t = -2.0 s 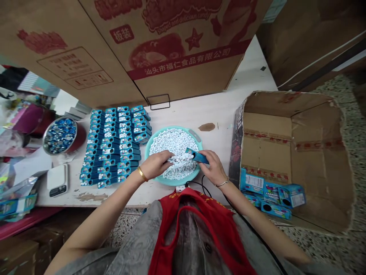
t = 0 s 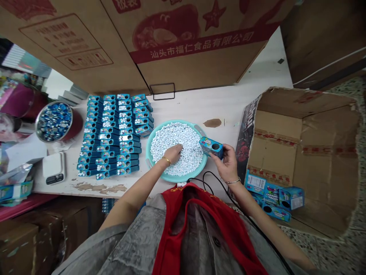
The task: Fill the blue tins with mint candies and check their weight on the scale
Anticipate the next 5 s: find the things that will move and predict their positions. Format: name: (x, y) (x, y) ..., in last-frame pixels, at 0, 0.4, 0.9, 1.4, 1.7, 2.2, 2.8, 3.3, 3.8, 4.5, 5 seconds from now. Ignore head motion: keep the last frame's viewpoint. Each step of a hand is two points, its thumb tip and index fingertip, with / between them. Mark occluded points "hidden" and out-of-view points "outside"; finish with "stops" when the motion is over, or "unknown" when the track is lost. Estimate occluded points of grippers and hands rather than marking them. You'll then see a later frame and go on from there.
blue candy tin: (212, 147) (206, 150) (195, 154) (210, 149) (213, 149) (198, 154) (202, 152) (213, 149) (199, 153) (185, 158) (137, 131)
narrow metal scoop: (182, 149) (179, 154) (188, 151) (176, 154) (180, 157) (181, 152) (164, 145) (183, 152) (183, 152) (186, 151) (130, 126)
left hand: (178, 154)/(182, 152) (173, 156)/(173, 151) (179, 152)/(179, 155) (172, 157)/(175, 156) (177, 160)/(180, 158) (175, 156)/(177, 153) (159, 148)/(162, 147) (179, 156)/(182, 151) (174, 156)/(176, 153) (178, 165)/(180, 149) (137, 135)/(132, 133)
right hand: (211, 155)/(220, 146) (208, 157)/(210, 148) (198, 159)/(197, 151) (210, 156)/(214, 147) (213, 155)/(219, 148) (201, 160)/(200, 152) (205, 159)/(206, 150) (213, 156)/(219, 148) (202, 159)/(202, 151) (188, 164)/(189, 154) (202, 139)/(202, 141)

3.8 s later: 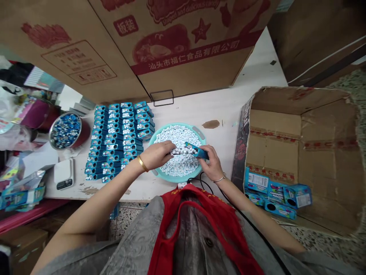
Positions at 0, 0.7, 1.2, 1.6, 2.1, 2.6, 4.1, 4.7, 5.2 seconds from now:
blue candy tin: (196, 151) (183, 157) (138, 134) (145, 131) (145, 136) stops
blue candy tin: (280, 209) (280, 209) (280, 209) (280, 209) (274, 201) (261, 182) (194, 155) (204, 149) (210, 149)
narrow metal scoop: (181, 151) (183, 150) (132, 130) (146, 131) (166, 170) (179, 155) (186, 152) (172, 153) (183, 154)
left hand: (172, 155)/(175, 152) (176, 163)/(178, 148) (138, 138)/(134, 136) (147, 136)/(145, 132) (161, 173)/(163, 172) (179, 161)/(182, 157) (173, 154)/(178, 152) (167, 157)/(170, 156) (175, 158)/(177, 153)
right hand: (200, 157)/(199, 149) (186, 163)/(187, 153) (200, 139)/(201, 142) (207, 150)/(208, 148) (266, 207)/(258, 194) (273, 175)/(261, 165) (198, 159)/(195, 151) (205, 156)/(208, 149) (211, 155)/(214, 148)

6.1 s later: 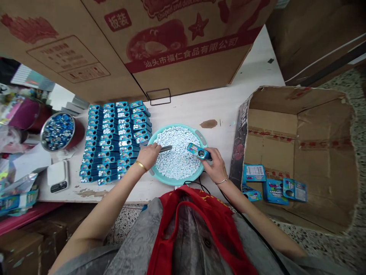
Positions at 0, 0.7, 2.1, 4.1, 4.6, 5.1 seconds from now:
blue candy tin: (199, 152) (208, 151) (210, 150) (141, 143) stops
blue candy tin: (252, 195) (252, 195) (252, 195) hidden (268, 187) (230, 175)
narrow metal scoop: (165, 149) (180, 155) (181, 158) (141, 140) (165, 141) (182, 157)
left hand: (158, 153)/(161, 151) (174, 159)/(175, 153) (177, 162)/(180, 158) (140, 148)/(138, 144) (159, 149)/(163, 144) (179, 164)/(184, 157)
right hand: (203, 159)/(202, 150) (210, 157)/(212, 149) (209, 157)/(213, 149) unknown

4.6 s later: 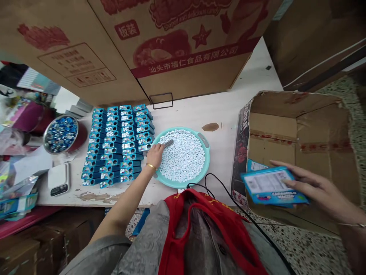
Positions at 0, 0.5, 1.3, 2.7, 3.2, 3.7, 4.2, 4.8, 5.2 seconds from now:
blue candy tin: (273, 187) (235, 176) (194, 164) (201, 162) (196, 160) (198, 158) (207, 153) (197, 160) (198, 155)
narrow metal scoop: (168, 144) (185, 159) (182, 159) (180, 159) (191, 160) (175, 154) (183, 160) (191, 157) (169, 162)
left hand: (162, 151)/(166, 147) (182, 167)/(187, 160) (173, 163)/(179, 159) (175, 164)/(178, 158) (183, 162)/(182, 163) (171, 159)/(174, 158) (176, 165)/(178, 160) (184, 162)/(185, 160) (164, 164)/(167, 164)

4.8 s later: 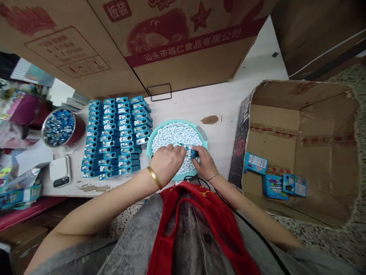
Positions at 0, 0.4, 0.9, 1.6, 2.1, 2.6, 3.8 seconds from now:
blue candy tin: (193, 154) (194, 149) (203, 145) (190, 153) (161, 159) (139, 151) (136, 154)
blue candy tin: (246, 162) (246, 162) (246, 162) (246, 162) (246, 162) (246, 162) (267, 150)
narrow metal scoop: (186, 150) (166, 156) (183, 156) (183, 150) (161, 151) (135, 145) (190, 144)
teal basket of white mints: (178, 150) (178, 150) (178, 150) (178, 150) (178, 150) (184, 147) (200, 146)
left hand: (178, 155)/(180, 154) (161, 157)/(164, 157) (177, 161)/(180, 155) (177, 157)/(177, 157) (159, 163)/(158, 156) (136, 152)/(133, 147) (185, 147)/(188, 147)
right hand: (194, 158)/(191, 149) (199, 155)/(198, 146) (203, 152)/(208, 144) (194, 158)/(192, 150) (185, 151)/(192, 136) (213, 143)/(217, 137) (267, 157)/(274, 148)

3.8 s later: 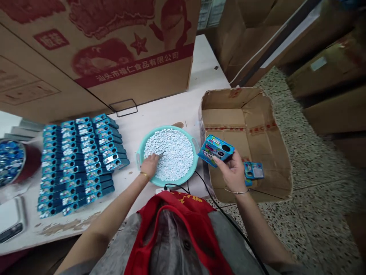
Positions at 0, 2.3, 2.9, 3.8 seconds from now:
blue candy tin: (216, 151) (191, 150) (179, 156) (191, 148)
narrow metal scoop: (160, 156) (169, 160) (175, 155) (174, 162)
left hand: (156, 161)/(159, 160) (163, 164)/(166, 159) (168, 160)/(167, 162) (166, 168)/(171, 162)
right hand: (214, 158)/(219, 149) (190, 157)/(195, 148) (183, 162)/(180, 154) (191, 156)/(195, 147)

